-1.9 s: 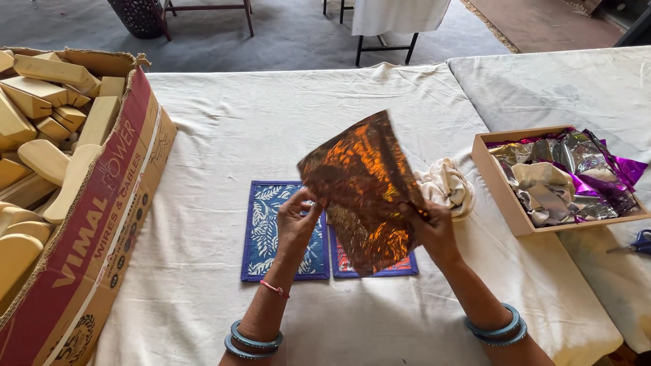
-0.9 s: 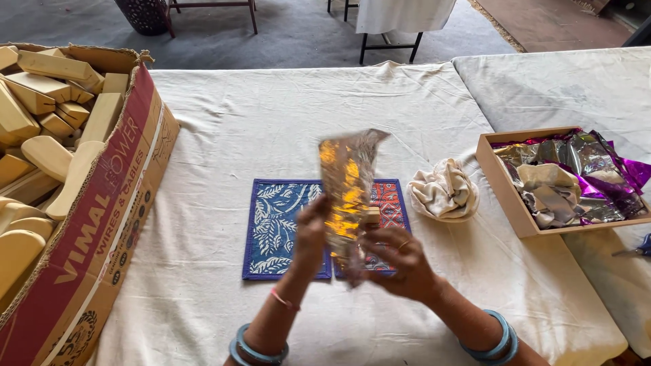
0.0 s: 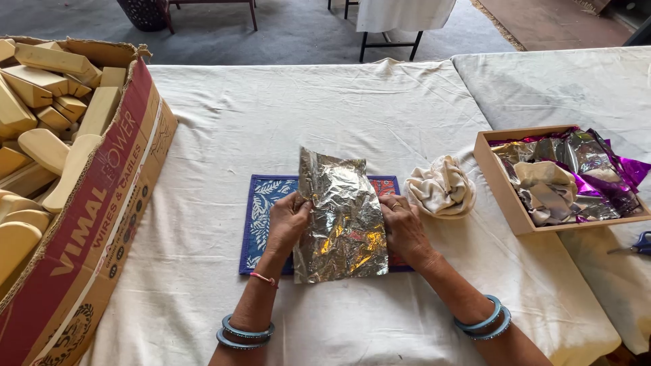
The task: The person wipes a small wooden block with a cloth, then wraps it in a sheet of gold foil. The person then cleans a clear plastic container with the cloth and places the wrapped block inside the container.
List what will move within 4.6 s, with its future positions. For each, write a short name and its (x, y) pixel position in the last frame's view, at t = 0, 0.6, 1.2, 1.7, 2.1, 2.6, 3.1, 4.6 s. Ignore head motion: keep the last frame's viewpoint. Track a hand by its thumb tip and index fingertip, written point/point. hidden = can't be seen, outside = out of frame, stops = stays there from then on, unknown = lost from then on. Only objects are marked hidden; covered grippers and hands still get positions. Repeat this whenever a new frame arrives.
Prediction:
gold and silver foil sheet: (341, 216) (361, 240) (352, 236) (349, 241) (356, 242) (351, 238) (350, 254) (351, 250)
small wooden block: (413, 184) (442, 166) (348, 188) (341, 192) (346, 190) (337, 192) (345, 202) hidden
left hand: (310, 203)/(313, 206) (336, 215)/(331, 202) (315, 207)/(300, 187) (306, 209)/(297, 185) (337, 220)/(331, 199) (333, 215)/(323, 188) (343, 209)/(341, 176) (323, 214)/(329, 212)
right hand: (383, 222)/(377, 204) (439, 183)/(452, 175) (364, 197)/(364, 183) (361, 194)/(357, 181) (350, 179)/(350, 169) (346, 183)/(348, 180) (351, 202)/(350, 195) (374, 200)/(375, 189)

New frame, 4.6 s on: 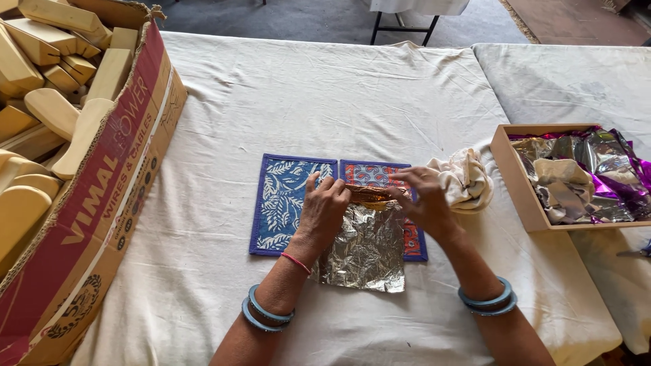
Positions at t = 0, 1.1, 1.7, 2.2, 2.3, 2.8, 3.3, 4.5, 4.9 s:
gold and silver foil sheet: (364, 238) (367, 231) (362, 230) (357, 229) (356, 230) (361, 229) (358, 227) (363, 225) (361, 219)
left hand: (337, 199)/(344, 198) (346, 199)/(347, 181) (344, 194)/(349, 179) (343, 196)/(348, 176) (342, 195)/(347, 175) (351, 200)/(351, 174) (346, 197)/(349, 182) (349, 209)/(350, 183) (336, 198)/(339, 184)
right hand: (392, 190)/(392, 178) (407, 189)/(400, 174) (401, 189)/(399, 184) (377, 202)/(372, 176) (379, 201)/(372, 179) (382, 202)/(374, 179) (378, 202)/(376, 182) (376, 209)/(376, 189) (379, 205)/(383, 190)

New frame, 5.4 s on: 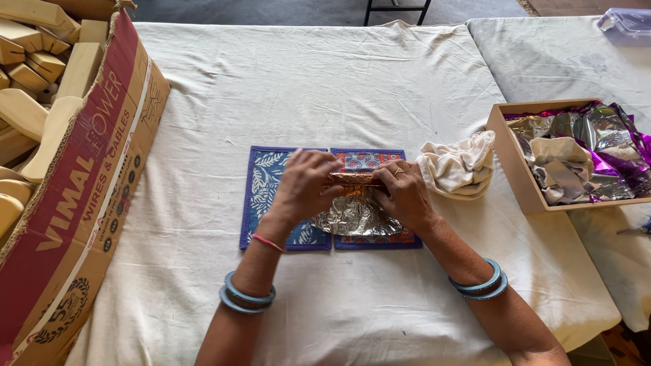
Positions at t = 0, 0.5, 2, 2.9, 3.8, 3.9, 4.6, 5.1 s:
left hand: (338, 185)/(337, 165) (340, 188)/(343, 178) (339, 198)/(341, 176) (330, 197)/(325, 191) (335, 210)/(337, 189) (335, 210)/(337, 193) (335, 213)/(337, 191) (343, 207)/(336, 184)
right hand: (374, 191)/(375, 176) (368, 191)/(375, 183) (368, 191)/(368, 176) (360, 203)/(359, 186) (358, 208)/(358, 189) stops

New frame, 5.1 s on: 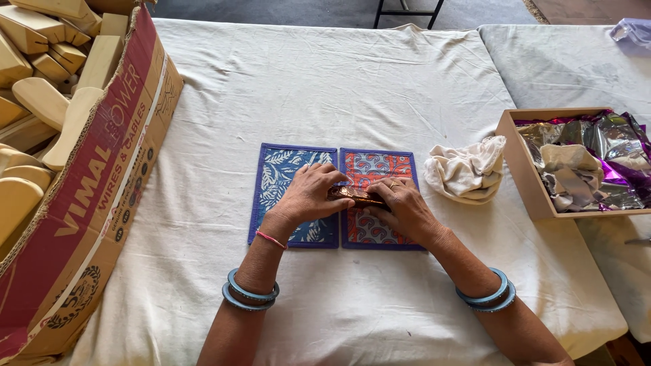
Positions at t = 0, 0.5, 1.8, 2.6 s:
gold and silver foil sheet: (359, 196) (355, 191) (368, 195) (373, 199)
left hand: (351, 207)/(344, 184) (348, 191)/(344, 166) (349, 205)/(348, 185) (352, 209)/(349, 190)
right hand: (366, 211)/(368, 190) (366, 210)/(356, 182) (631, 347)/(632, 340) (394, 226)/(393, 205)

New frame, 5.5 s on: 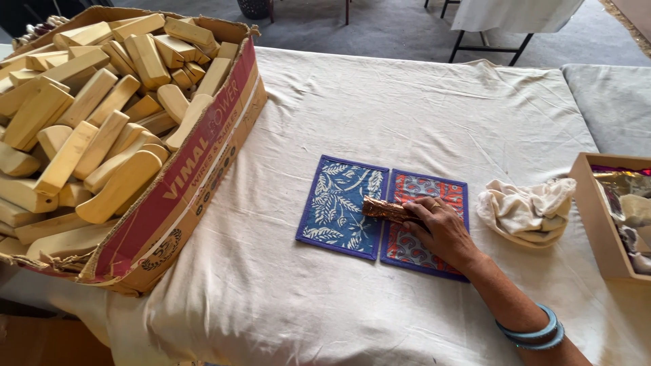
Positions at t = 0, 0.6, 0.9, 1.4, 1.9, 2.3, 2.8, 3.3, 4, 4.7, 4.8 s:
gold and silver foil sheet: (390, 211) (395, 211) (400, 203) (483, 166) (474, 169) (455, 180) (447, 188) (446, 189) (445, 192) (430, 194) (430, 192)
clear plastic container with hinged lid: hidden (244, 172) (356, 155) (393, 149) (378, 193) (377, 192) (381, 187) (381, 186) (373, 182) (357, 245) (359, 241)
left hand: (45, 295)/(29, 266) (271, 180)/(275, 141) (369, 180)/(394, 146) (384, 169)/(341, 130) (369, 211)/(337, 172) (370, 213)/(404, 188) (370, 203)/(412, 187) (388, 225)/(420, 166) (404, 231)/(425, 172) (369, 281)/(381, 260) (370, 279)/(381, 260)
right hand: (404, 225)/(405, 204) (406, 230)/(407, 208) (411, 226)/(416, 209) (482, 184)/(493, 178) (475, 186)/(484, 180) (459, 197)/(470, 188) (453, 204)/(463, 193) (451, 207)/(461, 197) (447, 207)/(457, 197) (439, 212)/(451, 198) (439, 212)/(451, 196)

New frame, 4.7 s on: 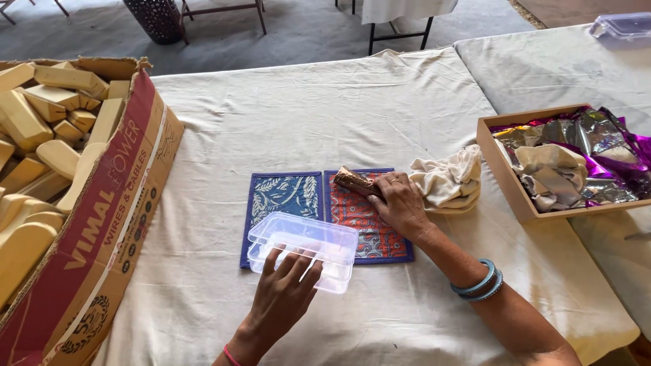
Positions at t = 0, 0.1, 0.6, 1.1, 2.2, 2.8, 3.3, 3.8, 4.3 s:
gold and silver foil sheet: (358, 184) (357, 183) (363, 183) (364, 183) (376, 188) (380, 177) (368, 182) (362, 187) (358, 186)
clear plastic container with hinged lid: (303, 251) (303, 248) (314, 236) (311, 248) (303, 279) (303, 279) (303, 279) (303, 279) (310, 273)
left hand: (315, 284)/(319, 261) (315, 282)/(319, 260) (327, 265)/(331, 242) (334, 314)/(322, 275) (361, 194)/(366, 183) (363, 180)/(367, 164) (353, 191)/(354, 178) (276, 242)/(277, 201) (280, 327)/(264, 242)
right hand: (369, 199)/(377, 183) (370, 199)/(377, 181) (373, 193)/(382, 171) (378, 189)/(380, 176) (380, 203)/(382, 180) (386, 185)/(386, 166) (380, 192)/(382, 178) (381, 194)/(390, 163) (356, 319)/(329, 246)

